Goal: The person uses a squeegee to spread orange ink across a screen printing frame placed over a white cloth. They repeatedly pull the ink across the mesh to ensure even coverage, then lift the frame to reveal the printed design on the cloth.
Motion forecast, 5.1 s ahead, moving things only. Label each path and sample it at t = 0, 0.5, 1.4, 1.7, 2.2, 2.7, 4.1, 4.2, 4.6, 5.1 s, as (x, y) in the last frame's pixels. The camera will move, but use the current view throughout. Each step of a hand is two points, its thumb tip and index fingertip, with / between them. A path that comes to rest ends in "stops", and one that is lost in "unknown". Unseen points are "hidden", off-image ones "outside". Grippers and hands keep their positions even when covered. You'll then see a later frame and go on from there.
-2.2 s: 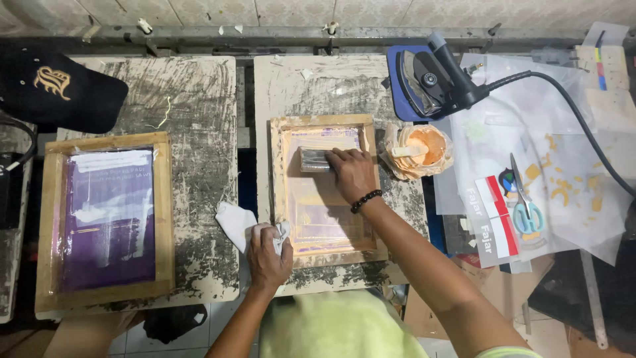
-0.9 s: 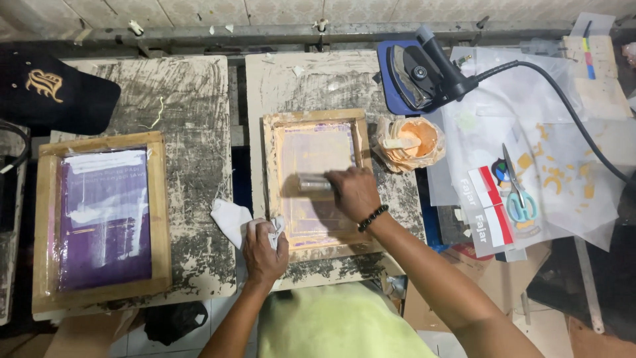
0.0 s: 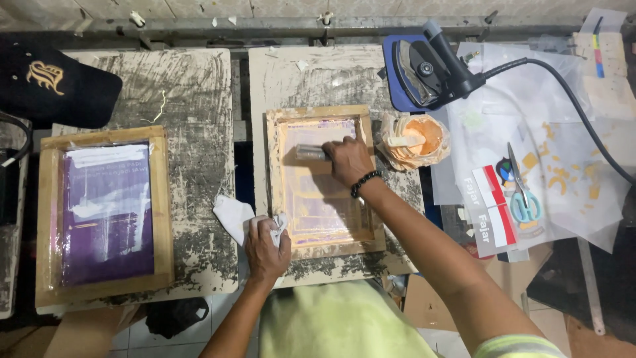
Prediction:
metal-handled squeegee: (327, 153) (331, 163) (322, 206) (329, 155) (330, 145) (325, 193) (325, 199) (331, 195) (317, 133) (315, 190)
right hand: (336, 157)/(332, 158) (341, 171)/(338, 167) (334, 205)/(333, 209) (332, 160)/(325, 153) (344, 143)/(330, 145) (334, 191)/(323, 189) (338, 202)/(333, 205) (340, 199)/(338, 198) (328, 143)/(323, 138) (326, 197)/(323, 195)

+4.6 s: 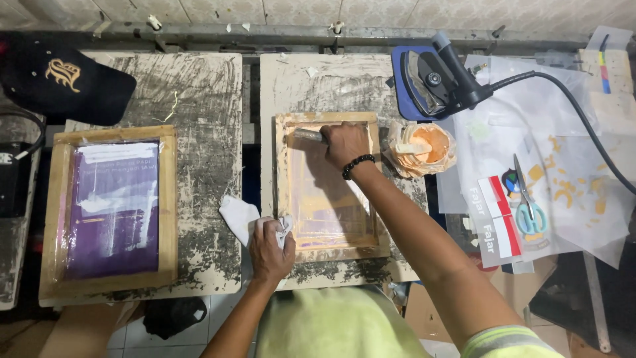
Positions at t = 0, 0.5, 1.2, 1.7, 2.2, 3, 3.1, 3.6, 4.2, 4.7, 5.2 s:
metal-handled squeegee: (324, 138) (321, 194) (340, 207) (329, 216) (328, 192) (330, 149) (329, 147) (331, 130) (329, 157) (333, 143) (329, 186)
right hand: (334, 148)/(329, 143) (331, 201)/(328, 198) (341, 215)/(329, 194) (325, 225)/(315, 209) (326, 201)/(314, 183) (332, 153)/(322, 131) (332, 155)/(322, 135) (333, 138)/(325, 115) (332, 162)/(328, 157) (341, 146)/(335, 142) (335, 194)/(334, 196)

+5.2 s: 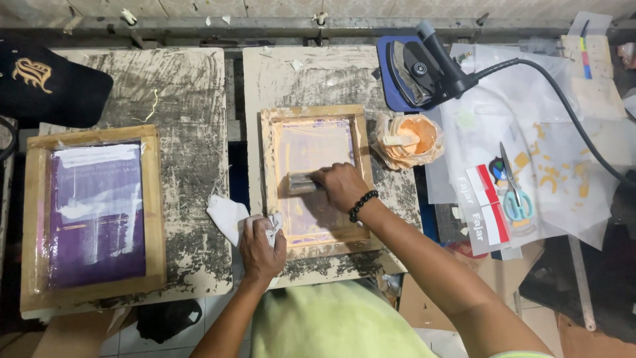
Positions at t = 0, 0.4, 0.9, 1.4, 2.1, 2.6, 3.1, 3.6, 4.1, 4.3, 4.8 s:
metal-handled squeegee: (319, 182) (324, 156) (322, 137) (327, 187) (322, 156) (311, 171) (320, 155) (320, 137) (320, 173) (321, 194) (322, 190)
right hand: (325, 189)/(325, 191) (327, 160)/(320, 157) (329, 143)/(325, 138) (335, 195)/(333, 191) (330, 164)/(325, 159) (318, 179)/(310, 175) (321, 161)/(313, 155) (330, 143)/(327, 139) (324, 178)/(325, 177) (330, 199)/(330, 198) (325, 194)/(320, 190)

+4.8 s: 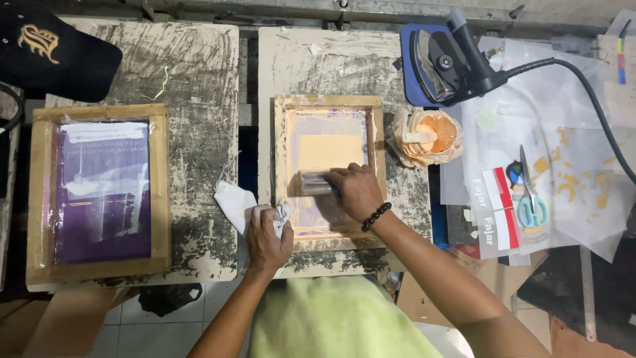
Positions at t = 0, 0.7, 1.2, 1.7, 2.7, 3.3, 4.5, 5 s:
metal-handled squeegee: (331, 183) (327, 165) (337, 175) (332, 200) (332, 115) (330, 170) (334, 146) (333, 126)
right hand: (334, 188)/(329, 183) (333, 168)/(332, 170) (344, 181)/(341, 166) (329, 209)/(325, 194) (334, 122)/(332, 106) (328, 171)/(321, 169) (333, 150)/(332, 148) (336, 124)/(332, 124)

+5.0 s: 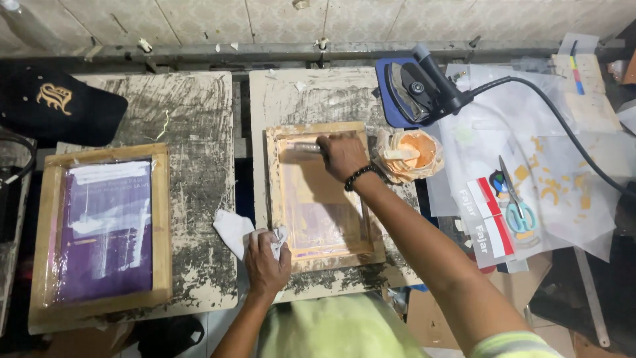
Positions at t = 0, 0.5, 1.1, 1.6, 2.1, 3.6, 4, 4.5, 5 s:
metal-handled squeegee: (322, 150) (328, 202) (324, 184) (315, 184) (321, 169) (322, 185) (319, 148) (318, 210) (322, 191)
right hand: (325, 148)/(320, 149) (335, 200)/(331, 205) (331, 189)/(327, 186) (318, 188)/(314, 187) (320, 173)/(313, 168) (319, 189)/(312, 184) (326, 153)/(322, 153) (321, 211)/(319, 216) (320, 195)/(315, 191)

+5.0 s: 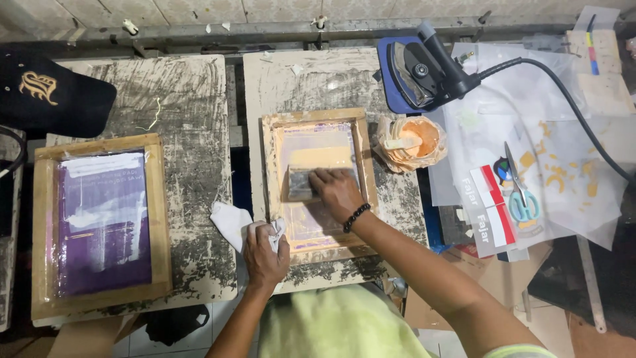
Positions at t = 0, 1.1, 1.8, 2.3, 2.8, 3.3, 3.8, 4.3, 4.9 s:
metal-handled squeegee: (319, 182) (330, 175) (320, 144) (316, 198) (319, 179) (322, 139) (328, 206) (318, 140) (316, 202)
right hand: (317, 187)/(312, 183) (338, 180)/(336, 177) (325, 148)/(325, 149) (316, 201)/(313, 201) (318, 185)/(312, 178) (330, 142)/(326, 141) (336, 211)/(335, 211) (327, 148)/(325, 144) (319, 204)/(318, 205)

